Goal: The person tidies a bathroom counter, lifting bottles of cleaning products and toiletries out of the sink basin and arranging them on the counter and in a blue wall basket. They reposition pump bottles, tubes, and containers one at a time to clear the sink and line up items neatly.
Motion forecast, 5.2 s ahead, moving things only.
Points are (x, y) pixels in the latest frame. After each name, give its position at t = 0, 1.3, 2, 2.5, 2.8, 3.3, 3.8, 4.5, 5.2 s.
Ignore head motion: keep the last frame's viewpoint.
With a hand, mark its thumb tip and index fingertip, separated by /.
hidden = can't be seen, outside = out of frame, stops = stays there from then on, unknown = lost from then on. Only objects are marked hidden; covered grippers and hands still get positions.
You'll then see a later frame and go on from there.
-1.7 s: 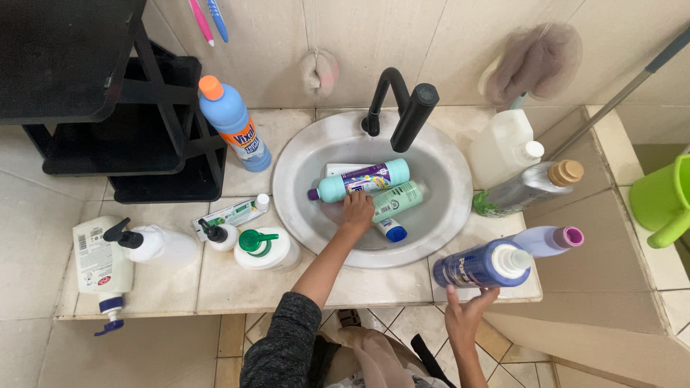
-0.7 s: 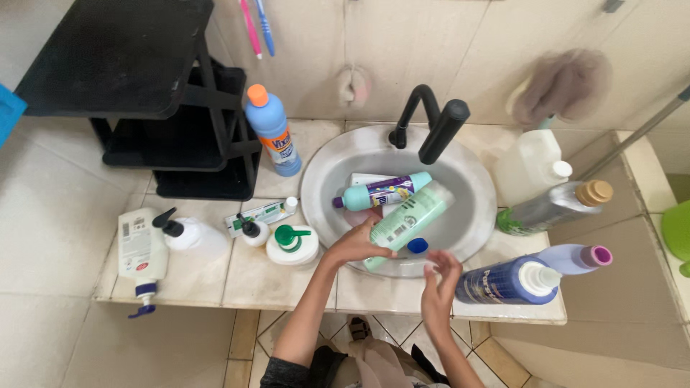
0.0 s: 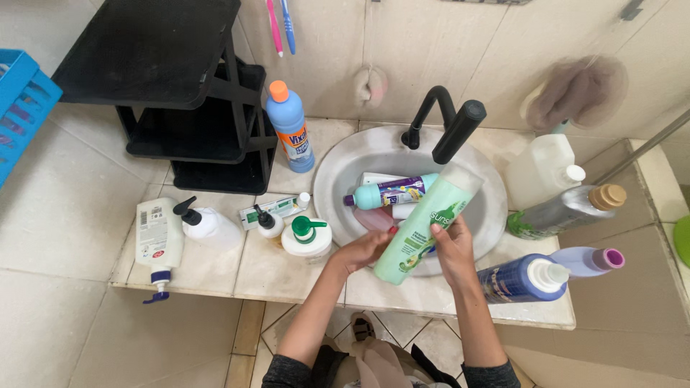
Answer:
light green Sunsilk shampoo bottle: (427, 224) (361, 271) (353, 267) stops
large white bottle with green pump: (307, 237) (307, 237) (307, 238) (306, 237) (289, 241) (239, 259) (227, 268) (219, 249) (208, 248)
small yellow-label bottle with black pump: (270, 225) (270, 225) (270, 225) (270, 225) (270, 225) (270, 225) (270, 225) (270, 225) (309, 222)
left hand: (389, 237)/(415, 241) (360, 296)/(344, 249) (327, 251)/(290, 223) (331, 252)/(292, 223) (316, 252)/(265, 227) (253, 238)/(208, 214) (240, 244)/(208, 223) (264, 262)/(216, 229) (261, 261)/(224, 222)
right hand: (432, 225)/(435, 206) (361, 296)/(371, 245) (420, 256)/(426, 220) (421, 251)/(433, 216) (419, 248)/(431, 214) (413, 241)/(426, 207) (408, 236)/(421, 203) (288, 266)/(287, 237) (302, 228)/(324, 208)

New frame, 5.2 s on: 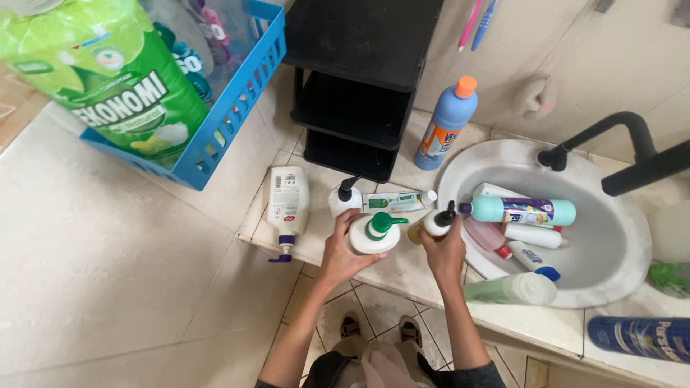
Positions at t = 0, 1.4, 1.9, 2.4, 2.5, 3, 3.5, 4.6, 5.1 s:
large white bottle with green pump: (373, 235) (417, 214) (412, 211) stops
small yellow-label bottle with black pump: (432, 226) (444, 237) (438, 233) stops
plain white bottle with black pump: (345, 202) (345, 202) (343, 211) (349, 218) (352, 221) (350, 225) (364, 214) outside outside
left hand: (385, 254)/(356, 208) (396, 228)/(371, 200) (367, 220)/(330, 209) (350, 213)/(333, 196) (351, 217)/(338, 196) (363, 229)/(340, 193) (382, 233)/(345, 192) (220, 138)/(124, 133) (221, 130)/(117, 125)
right hand: (418, 229)/(444, 214) (426, 243)/(458, 231) (427, 259)/(467, 243) (422, 268)/(450, 254) (419, 268)/(443, 253) (404, 263)/(410, 245) (373, 248)/(399, 208) outside unknown

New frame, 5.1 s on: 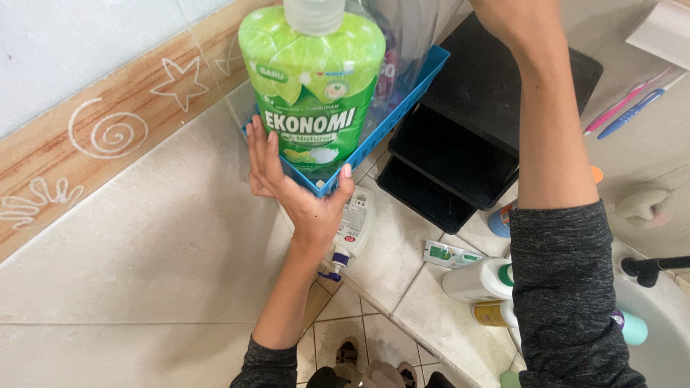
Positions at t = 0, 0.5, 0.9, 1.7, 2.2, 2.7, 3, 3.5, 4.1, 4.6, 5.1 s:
plain white bottle with black pump: (455, 28) (407, 42) (424, 38) (415, 31) (406, 72) stops
white bottle with purple pump: (355, 220) (355, 220) (355, 220) (355, 220) (355, 220) (355, 220) (354, 217) (359, 217) (364, 192) (363, 196) (363, 201)
left hand: (347, 160)/(269, 134) (343, 155)/(244, 118) (342, 157)/(244, 112) (345, 151)/(246, 104) (306, 212)/(276, 202) (324, 252)/(340, 222) (334, 240)/(349, 211) (349, 235)/(351, 201) (363, 197)/(348, 178) (369, 209)/(342, 199) (361, 209)/(341, 191)

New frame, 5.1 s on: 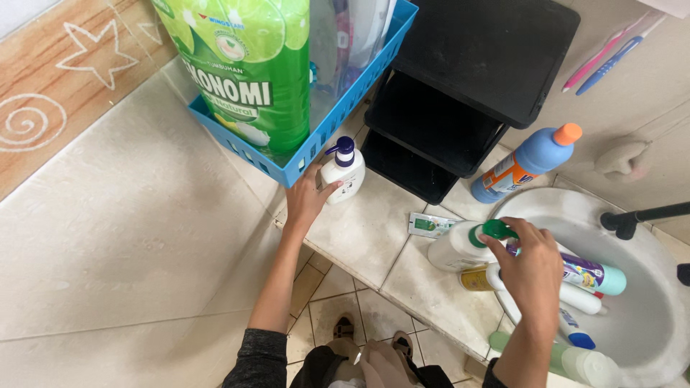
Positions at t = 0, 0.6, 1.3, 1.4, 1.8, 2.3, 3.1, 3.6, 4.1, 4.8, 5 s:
light green Sunsilk shampoo bottle: (566, 360) (566, 360) (566, 360) (566, 360) (566, 360) (566, 360) (560, 352) (519, 315) (429, 263) (395, 254) (399, 256)
large white bottle with green pump: (461, 247) (394, 187) (391, 178) stops
left hand: (342, 184)/(319, 167) (337, 185)/(319, 165) (339, 205)/(310, 186) (362, 222)/(338, 201) (462, 295)/(456, 251) (501, 373)/(502, 314) (521, 366)/(519, 322) (488, 331)/(482, 283) (422, 287)/(417, 251) (397, 270)/(388, 244) (401, 272)/(392, 243)
right hand: (482, 236)/(503, 222) (406, 167)/(423, 154) (489, 220)/(510, 194) (537, 252)/(562, 227) (585, 350)/(617, 343) outside/(567, 349) (581, 336)/(579, 312) (533, 298)/(556, 250) (515, 284)/(533, 258) (480, 270)/(489, 263) (499, 270)/(501, 267)

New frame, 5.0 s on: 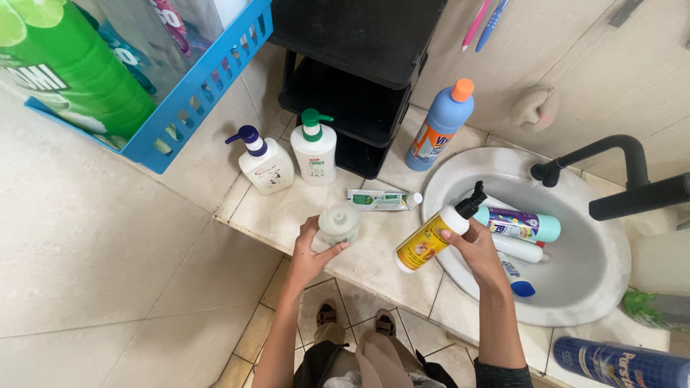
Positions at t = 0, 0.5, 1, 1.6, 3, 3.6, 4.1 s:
light green Sunsilk shampoo bottle: (335, 228) (343, 226) (357, 235) (355, 234) (373, 232) stops
small yellow-label bottle with black pump: (433, 237) (429, 233) (418, 223) stops
small white shampoo bottle with blue cap: (516, 279) (516, 279) (516, 279) (506, 277) (505, 285) (443, 282) (331, 280)
left hand: (345, 245)/(334, 219) (351, 245)/(339, 218) (361, 253)/(350, 224) (361, 253)/(350, 227) (477, 312)/(475, 267) (422, 292)/(438, 271) (315, 286)/(331, 258)
right hand: (442, 231)/(446, 227) (428, 240)/(438, 228) (409, 240)/(430, 199) (511, 286)/(521, 280) (500, 308)/(488, 263) (482, 263)/(470, 234) (348, 279)/(345, 253)

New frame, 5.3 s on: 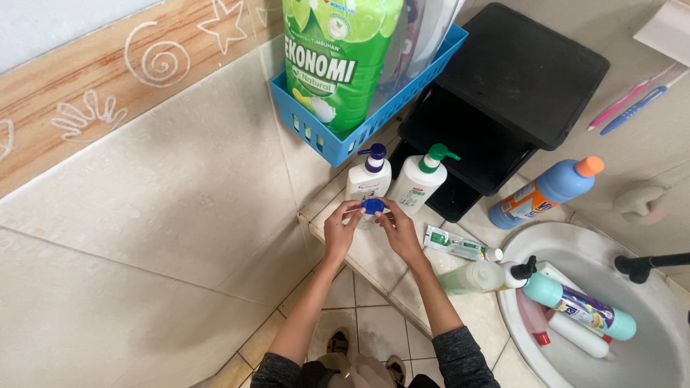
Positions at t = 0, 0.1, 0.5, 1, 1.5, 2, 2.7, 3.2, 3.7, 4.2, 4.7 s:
turquoise bottle with purple label: (578, 306) (578, 306) (578, 306) (578, 306) (578, 306) (588, 321) (564, 314) (566, 323) (561, 315) (566, 314) (569, 333)
pink bottle with red cap: (534, 319) (534, 319) (534, 319) (534, 319) (534, 319) (534, 319) (534, 319) (534, 319) (534, 319) (534, 344) (526, 309)
left hand: (363, 210)/(360, 204) (364, 210)/(359, 204) (364, 208)/(359, 203) (359, 208)/(350, 202) (458, 270)/(452, 264) (582, 308)/(580, 295) (545, 313)/(556, 289) (536, 339)/(545, 302) (542, 336)/(535, 298) (546, 341)/(527, 300) (570, 358)/(529, 332)
right hand: (377, 213)/(378, 199) (376, 214)/(377, 198) (368, 221)/(382, 195) (395, 286)/(401, 247) (529, 344)/(518, 317) (581, 322)/(594, 313) (553, 344)/(590, 336) (554, 349)/(594, 340) (546, 346)/(592, 341) (520, 326)/(549, 327) (544, 333)/(549, 328)

